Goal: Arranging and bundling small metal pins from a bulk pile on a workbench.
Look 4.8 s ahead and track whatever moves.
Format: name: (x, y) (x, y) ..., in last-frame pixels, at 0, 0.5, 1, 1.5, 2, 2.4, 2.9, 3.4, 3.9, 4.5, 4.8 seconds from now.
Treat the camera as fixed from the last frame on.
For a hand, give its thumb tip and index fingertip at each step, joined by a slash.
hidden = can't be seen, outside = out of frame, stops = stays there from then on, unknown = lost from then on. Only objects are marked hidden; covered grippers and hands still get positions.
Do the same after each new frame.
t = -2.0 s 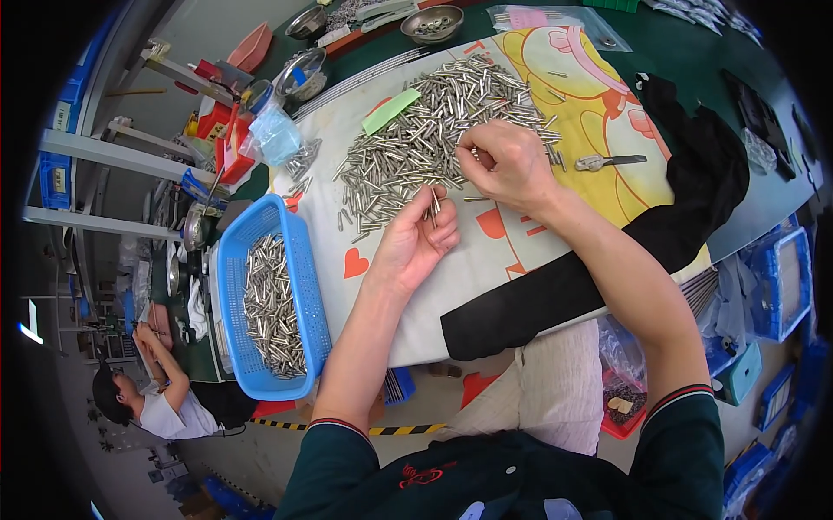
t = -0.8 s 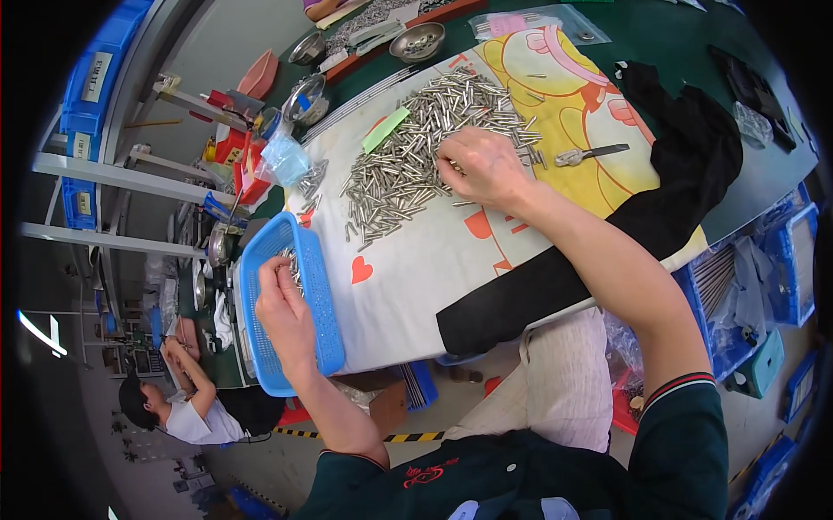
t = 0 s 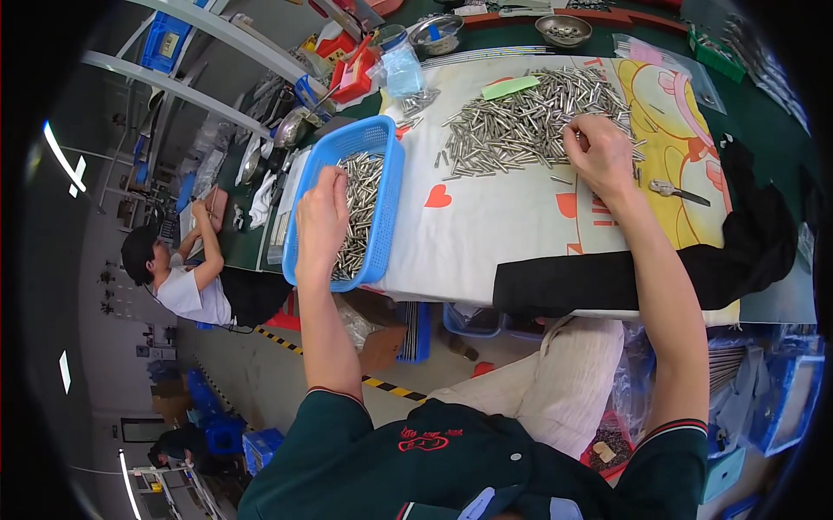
left hand: (337, 178)/(337, 181) (382, 175)/(372, 159) (532, 171)/(538, 155) (517, 183)/(519, 168) (511, 177)/(511, 169) (534, 186)/(518, 180) (536, 175)/(526, 172) (530, 178)/(527, 172) (522, 178)/(522, 172) (524, 182)/(524, 176) (527, 184)/(525, 177)
right hand: (567, 131)/(571, 132) (567, 135)/(571, 136) (551, 166)/(550, 155) (546, 177)/(553, 173) (559, 165)/(562, 165) (554, 176)/(559, 173) (558, 164)/(559, 160) (550, 180)/(556, 173) (560, 167)/(562, 161) (551, 184)/(554, 180) (553, 184)/(554, 182)

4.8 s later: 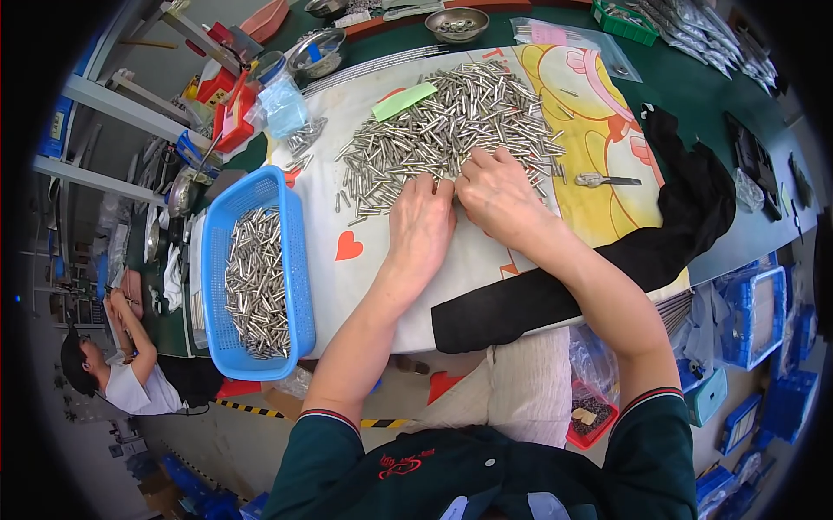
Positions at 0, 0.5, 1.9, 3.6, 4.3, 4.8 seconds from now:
left hand: (441, 205)/(438, 199) (439, 202)/(438, 199) (457, 212)/(460, 205) unknown
right hand: (469, 198)/(471, 197) (490, 192)/(491, 189) (508, 212)/(512, 204) (478, 200)/(477, 194) (484, 199)/(485, 196) (489, 204)/(490, 200)

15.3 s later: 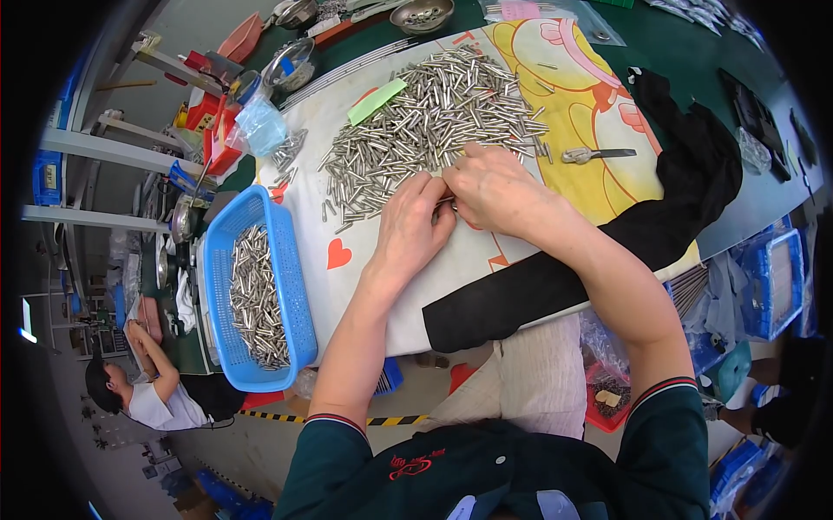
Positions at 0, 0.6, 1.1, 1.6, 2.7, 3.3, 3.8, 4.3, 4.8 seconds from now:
small bunch of metal pins: (448, 199) (447, 199) hidden hidden hidden hidden hidden (429, 161) (423, 162)
left hand: (441, 204)/(439, 197) (442, 204)/(438, 197) (441, 204)/(438, 196) (433, 204)/(433, 194) (416, 205)/(417, 202) (411, 197)/(409, 188) (413, 189)/(414, 181) (422, 171)/(420, 158) (420, 169)/(421, 159)
right hand: (460, 196)/(463, 191) (460, 196)/(464, 191) (463, 193)/(465, 190) (467, 194)/(468, 189) (436, 206)/(446, 202) (418, 196)/(424, 193) (428, 196)/(428, 190) (439, 167)/(427, 151) (435, 162)/(425, 151)

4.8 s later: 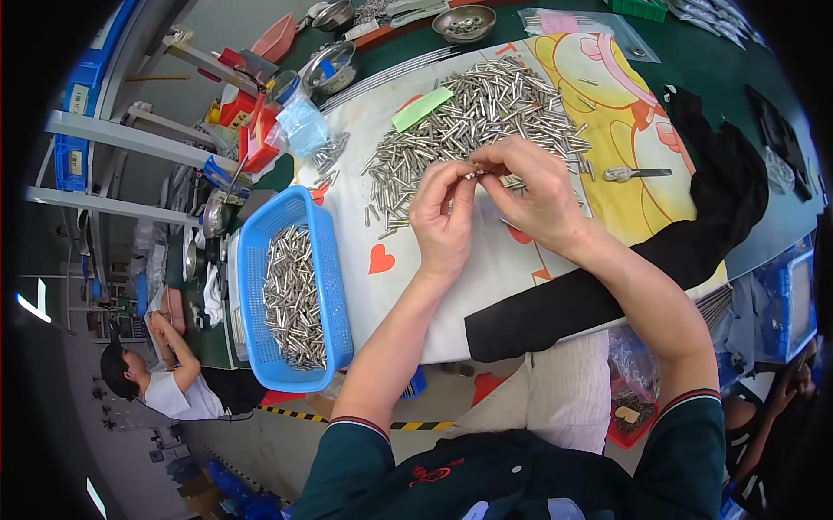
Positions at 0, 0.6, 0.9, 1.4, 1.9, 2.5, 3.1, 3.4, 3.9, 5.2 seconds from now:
small bunch of metal pins: (474, 174) (473, 177) (472, 176) (469, 171) (491, 198) (489, 189) (485, 179) (489, 197) (485, 184) (497, 207)
left hand: (469, 180)/(471, 170) (466, 180)/(470, 168) (466, 181)/(470, 168) (463, 176)/(470, 164) (472, 185)/(490, 189) (482, 192)/(494, 186) (472, 183)/(492, 182) (472, 188)/(494, 187) (481, 192)/(497, 187) (475, 191)/(503, 196)
right hand: (486, 175)/(478, 163) (485, 175)/(479, 161) (485, 175)/(477, 160) (482, 175)/(472, 161) (481, 186)/(490, 187) (493, 196)/(485, 187) (484, 190)/(481, 175) (485, 185)/(486, 182) (484, 192)/(482, 176) (483, 188)/(489, 185)

